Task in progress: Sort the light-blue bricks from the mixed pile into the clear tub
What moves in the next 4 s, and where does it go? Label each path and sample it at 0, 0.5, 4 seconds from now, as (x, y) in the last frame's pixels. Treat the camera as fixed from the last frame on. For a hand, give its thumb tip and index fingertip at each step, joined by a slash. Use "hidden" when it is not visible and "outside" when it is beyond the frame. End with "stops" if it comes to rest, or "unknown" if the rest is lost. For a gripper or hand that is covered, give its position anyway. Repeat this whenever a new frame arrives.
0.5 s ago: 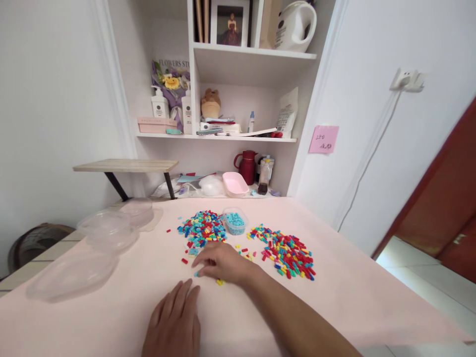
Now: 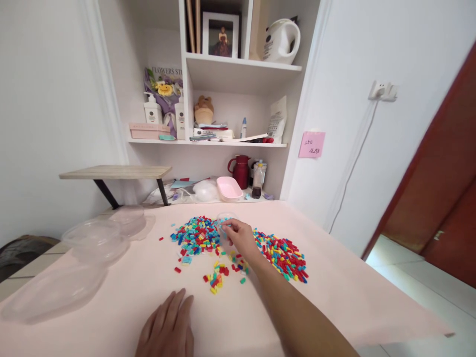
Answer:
right hand: (224, 226)/(221, 229) (224, 229)/(218, 228) (241, 214)/(235, 212)

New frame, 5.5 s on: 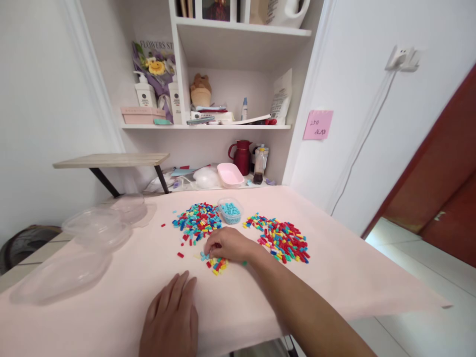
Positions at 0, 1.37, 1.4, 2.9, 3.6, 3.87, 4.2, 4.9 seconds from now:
right hand: (211, 259)/(206, 257) (208, 249)/(199, 247) (208, 250)/(199, 247) (210, 251)/(207, 256) stops

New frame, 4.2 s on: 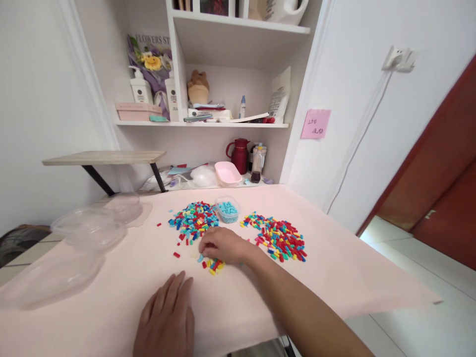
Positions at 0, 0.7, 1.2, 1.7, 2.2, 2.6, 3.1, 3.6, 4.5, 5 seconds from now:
light-blue brick: (200, 258) (200, 258) (200, 258) (200, 258) (200, 258) (200, 258) (196, 265) (227, 207) hidden hidden
light-blue brick: hidden hidden hidden (200, 255) (232, 205) hidden hidden hidden hidden hidden
right hand: (206, 254)/(203, 257) (207, 252)/(202, 256) (205, 255)/(199, 256) (205, 255)/(200, 255) (234, 205)/(232, 205) (202, 250)/(200, 254) (198, 268)/(199, 266) (226, 207)/(229, 215) (213, 232)/(201, 232) (220, 237)/(203, 235)

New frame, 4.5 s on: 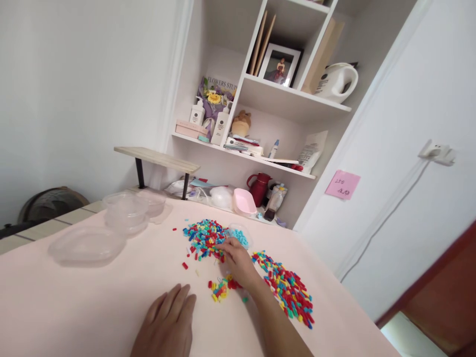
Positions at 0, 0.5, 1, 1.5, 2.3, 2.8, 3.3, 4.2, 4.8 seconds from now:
light-blue brick: hidden hidden hidden hidden (226, 257) (223, 256) (243, 238) hidden hidden
right hand: (225, 253)/(213, 249) (229, 261)/(214, 253) (232, 257)/(221, 255) (236, 255)/(226, 251) (231, 258)/(226, 256) (228, 259)/(222, 258) (244, 240)/(240, 241) (251, 237)/(247, 241) (239, 253)/(235, 257)

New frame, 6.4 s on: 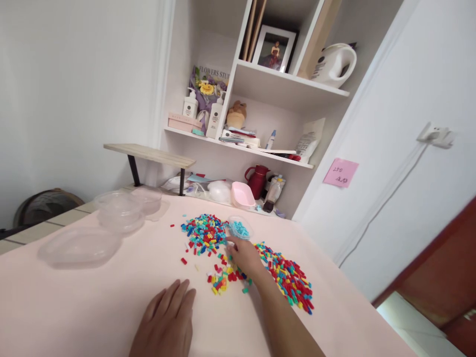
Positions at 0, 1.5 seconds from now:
right hand: (231, 245)/(226, 240) (227, 253)/(224, 251)

